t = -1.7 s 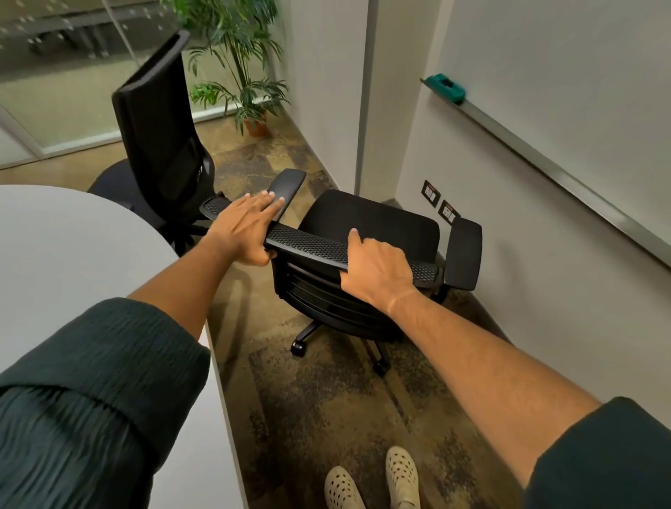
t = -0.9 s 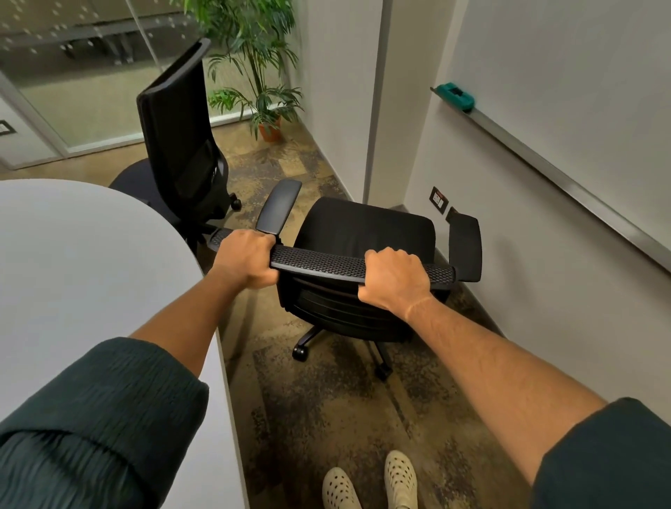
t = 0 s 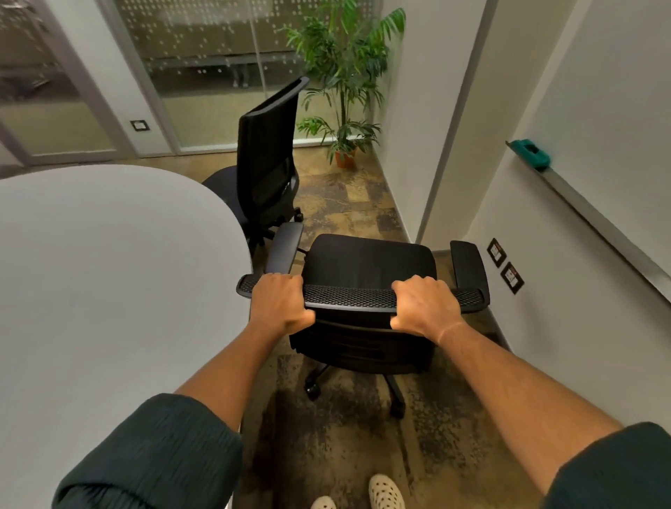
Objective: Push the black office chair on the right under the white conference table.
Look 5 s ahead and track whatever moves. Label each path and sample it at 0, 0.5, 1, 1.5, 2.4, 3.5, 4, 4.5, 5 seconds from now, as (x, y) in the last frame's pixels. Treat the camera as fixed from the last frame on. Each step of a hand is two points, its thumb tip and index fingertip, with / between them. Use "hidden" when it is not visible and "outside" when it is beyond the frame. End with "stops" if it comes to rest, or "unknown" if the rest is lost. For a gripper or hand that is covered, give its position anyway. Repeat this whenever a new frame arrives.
black mesh-back office chair: (365, 304) (373, 303) (347, 315) (347, 317) (338, 329) (302, 404) (295, 431) (282, 473) (276, 493)
left hand: (309, 308)/(299, 294) (329, 318)/(313, 307) (320, 335)/(303, 328) (331, 348)/(311, 348) (359, 376)/(333, 388) (340, 437)/(275, 475) (329, 455)/(276, 502) (320, 508)/outside outside
right hand: (391, 313)/(396, 297) (390, 310)/(396, 298) (381, 317)/(381, 301) (386, 317)/(379, 301) (385, 319)/(361, 309) (339, 382)/(314, 373) (329, 405)/(307, 392) (316, 447)/(292, 433) (308, 468)/(270, 462)

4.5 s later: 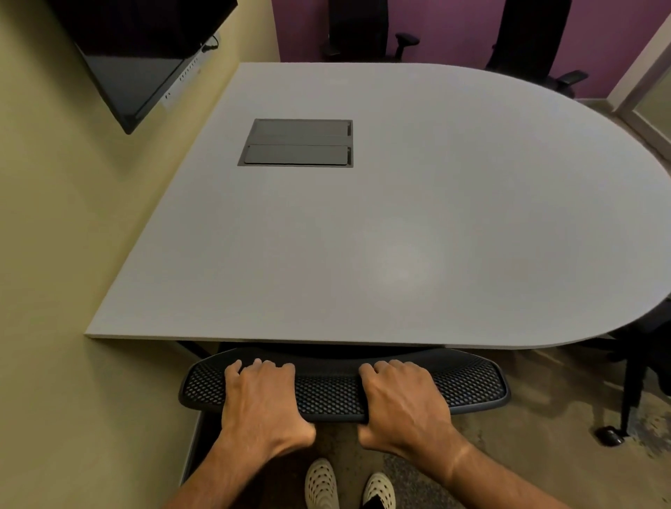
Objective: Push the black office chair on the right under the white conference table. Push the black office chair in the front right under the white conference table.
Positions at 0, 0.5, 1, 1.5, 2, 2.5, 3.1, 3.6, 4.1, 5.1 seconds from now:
black mesh-back office chair: (341, 384) (335, 381) (334, 377) (375, 363) stops
black office chair with loop-top backrest: (650, 346) (650, 346) (650, 346) (650, 346) (650, 346) (650, 346) (650, 346) (650, 346) (650, 346) outside
left hand: (311, 419)/(292, 383) (302, 412)/(289, 331) (303, 413)/(292, 361) (347, 405)/(327, 330) (430, 304)/(422, 215) (564, 250)/(566, 164) outside outside outside outside
right hand: (357, 420)/(370, 394) (341, 410)/(350, 373) (340, 415)/(355, 380) (335, 402)/(351, 328) (433, 286)/(493, 230) (578, 247)/outside outside outside outside outside

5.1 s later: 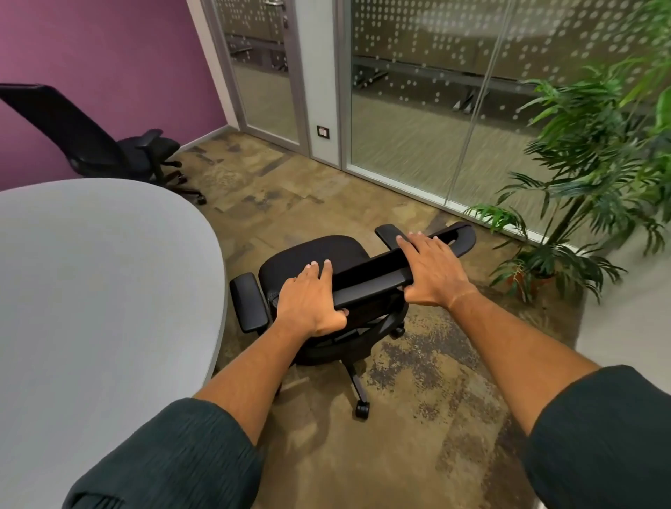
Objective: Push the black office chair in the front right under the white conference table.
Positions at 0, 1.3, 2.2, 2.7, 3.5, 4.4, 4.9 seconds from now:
black office chair with loop-top backrest: (346, 299) (326, 324) (309, 348) (304, 354) (300, 377) (288, 405) (268, 413)
left hand: (347, 309)/(327, 256) (286, 368)/(270, 354) (267, 431)/(252, 406) (275, 445)/(257, 427) (272, 484)/(247, 475) outside outside
right hand: (404, 292)/(400, 236) (362, 341)/(368, 317) (342, 382)/(344, 348) (350, 383)/(346, 353) (342, 407)/(337, 377) (335, 456)/(316, 418) (300, 450)/(283, 415)

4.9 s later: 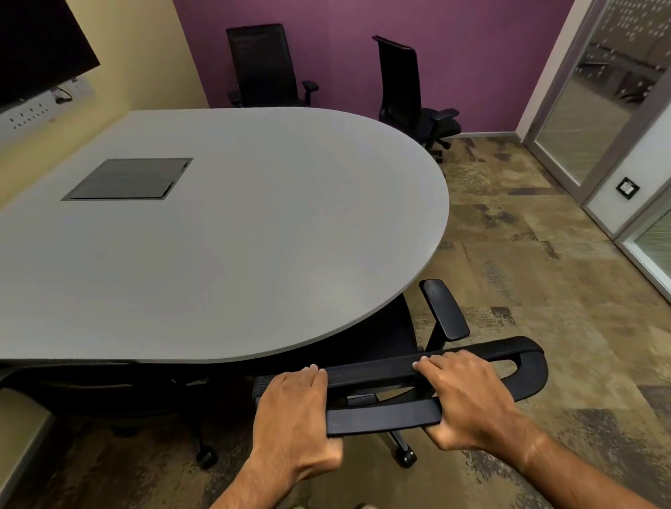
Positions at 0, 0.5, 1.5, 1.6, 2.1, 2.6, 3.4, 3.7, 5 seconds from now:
black office chair with loop-top backrest: (380, 376) (385, 370) (377, 373) (382, 373) (438, 364) (456, 367) (459, 373) (455, 376) (444, 373)
left hand: (335, 450)/(319, 402) (367, 425)/(353, 365) (354, 431)/(341, 359) (363, 431)/(349, 351) (439, 426)/(408, 346) (466, 431)/(429, 389) (489, 449)/(441, 385) (486, 449)/(439, 384) (463, 451)/(426, 390)
right hand: (428, 423)/(426, 388) (457, 412)/(443, 369) (440, 429)/(428, 372) (443, 427)/(428, 364) (487, 404)/(448, 352) (505, 412)/(489, 375) (535, 436)/(509, 393) (535, 437)/(506, 395) (525, 447)/(494, 395)

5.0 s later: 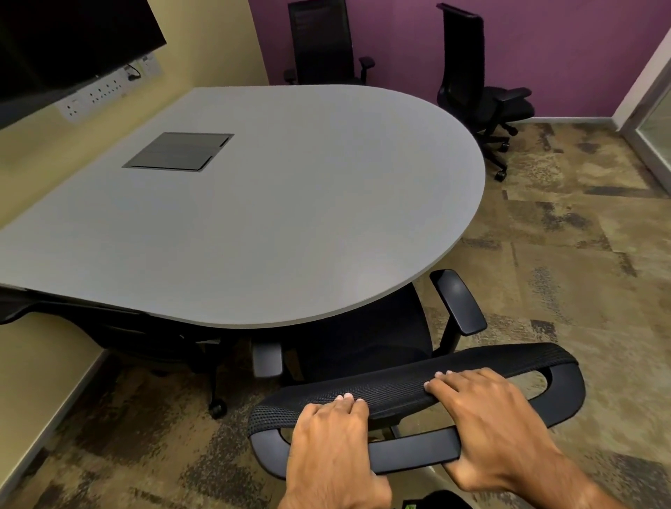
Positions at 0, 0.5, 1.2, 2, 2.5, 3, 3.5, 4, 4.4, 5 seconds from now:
black office chair with loop-top backrest: (388, 378) (391, 376) (407, 364) (433, 357) (453, 383) (461, 387) (485, 375) (512, 349) (515, 331) (506, 300)
left hand: (383, 462)/(368, 391) (387, 470)/(371, 400) (419, 438)/(394, 359) (471, 479)/(429, 410) outside/(445, 444) (519, 508)/(475, 459) (542, 477)/(510, 449) outside/(528, 430) (537, 406)/(500, 328) (541, 352)/(507, 291)
right hand: (449, 476)/(440, 412) (457, 480)/(445, 411) (488, 464)/(463, 395) (500, 436)/(489, 388) (530, 477)/(526, 427) (565, 481)/(547, 437) (592, 484)/(579, 425) (622, 440)/(591, 391) (614, 404)/(578, 355) (603, 313)/(565, 284)

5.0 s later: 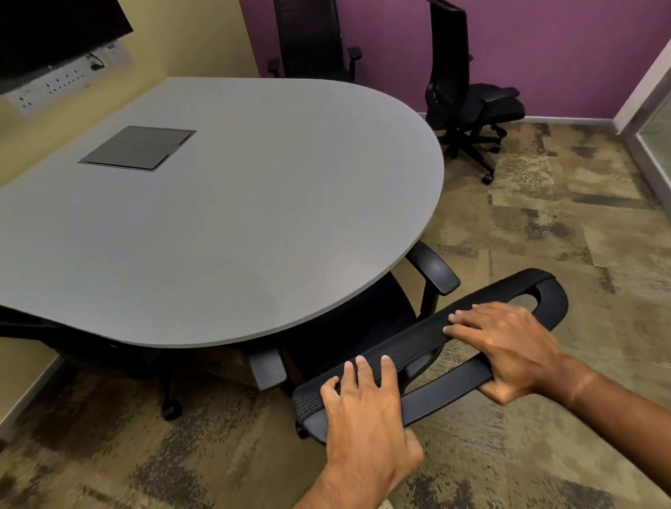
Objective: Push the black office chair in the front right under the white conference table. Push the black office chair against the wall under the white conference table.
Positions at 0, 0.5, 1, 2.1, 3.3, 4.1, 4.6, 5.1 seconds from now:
black office chair with loop-top backrest: (388, 352) (355, 335) (313, 332) (273, 362) (349, 332) (349, 332) hidden hidden
left hand: (403, 421)/(384, 345) (347, 418)/(334, 358) (286, 392)/(284, 336) (226, 398)/(234, 338) (403, 268)/(391, 184) (620, 110)/(603, 42) (609, 28)/outside outside
right hand: (480, 378)/(457, 337) (419, 362)/(407, 331) (354, 363)/(356, 331) (288, 385)/(307, 341) (416, 258)/(486, 191) (639, 110)/outside (626, 36)/outside (604, 5)/outside

